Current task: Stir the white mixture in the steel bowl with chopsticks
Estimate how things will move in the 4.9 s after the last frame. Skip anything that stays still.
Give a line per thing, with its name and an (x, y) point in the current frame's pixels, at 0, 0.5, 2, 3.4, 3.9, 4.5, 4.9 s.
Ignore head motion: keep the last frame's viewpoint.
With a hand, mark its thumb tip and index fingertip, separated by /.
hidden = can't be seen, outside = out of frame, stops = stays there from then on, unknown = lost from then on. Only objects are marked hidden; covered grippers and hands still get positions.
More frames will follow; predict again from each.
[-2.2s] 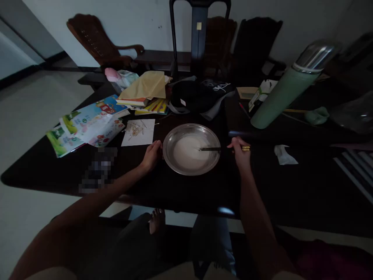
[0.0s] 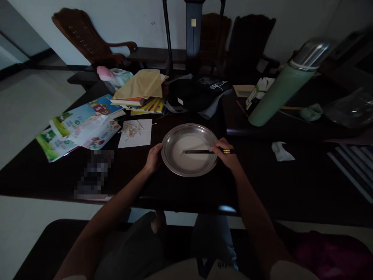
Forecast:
pair of black chopsticks with gold ends: (209, 152) (216, 148) (211, 149) (213, 151) (213, 148) (215, 153) (220, 154)
right hand: (213, 146)/(214, 153) (219, 141)/(218, 149) (214, 144)/(215, 152) (218, 142)/(217, 152) (218, 142)/(218, 150) (222, 141)/(218, 153) (225, 140)/(221, 152)

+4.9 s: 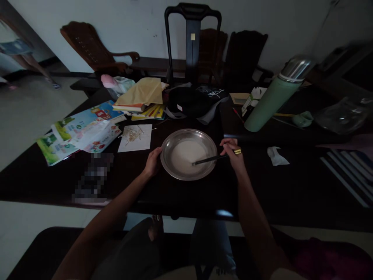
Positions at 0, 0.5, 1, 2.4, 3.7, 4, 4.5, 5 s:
pair of black chopsticks with gold ends: (217, 158) (213, 158) (206, 156) (210, 159) (209, 152) (209, 158) (208, 153) (219, 152)
right hand: (221, 144)/(218, 156) (216, 147)/(214, 157) (211, 150)/(210, 157) (215, 148)/(213, 158) (213, 148)/(212, 154) (214, 148)/(212, 157) (213, 148)/(212, 155) (223, 144)/(220, 153)

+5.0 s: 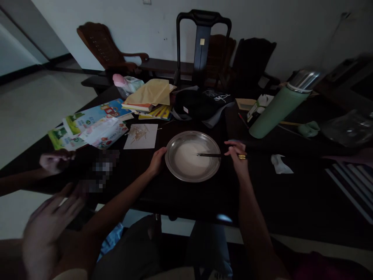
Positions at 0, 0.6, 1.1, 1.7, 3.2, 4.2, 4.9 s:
pair of black chopsticks with gold ends: (223, 156) (214, 160) (212, 156) (222, 159) (215, 155) (220, 160) (221, 157)
right hand: (228, 148)/(224, 157) (220, 151)/(218, 160) (216, 152)/(215, 158) (229, 148)/(223, 159) (219, 150)/(217, 157) (228, 148)/(222, 159) (227, 148)/(222, 158)

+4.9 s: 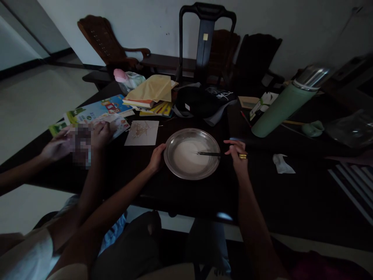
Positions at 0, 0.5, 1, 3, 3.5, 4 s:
pair of black chopsticks with gold ends: (223, 155) (223, 158) (215, 159) (221, 158) (214, 158) (212, 155)
right hand: (229, 146)/(224, 156) (231, 145)/(225, 157) (221, 149)/(218, 159) (226, 147)/(222, 158) (220, 150)/(217, 158) (219, 150)/(217, 156)

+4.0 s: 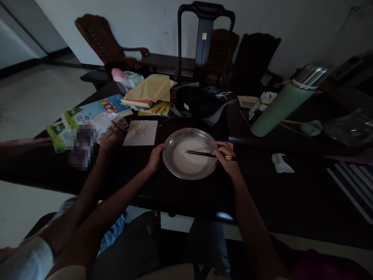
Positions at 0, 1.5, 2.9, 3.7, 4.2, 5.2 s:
pair of black chopsticks with gold ends: (212, 155) (212, 157) (217, 152) (219, 153) (223, 156) (214, 154)
right hand: (218, 150)/(216, 156) (222, 149)/(219, 158) (222, 147)/(220, 155) (226, 146)/(222, 155) (229, 145)/(224, 156) (220, 148)/(217, 155)

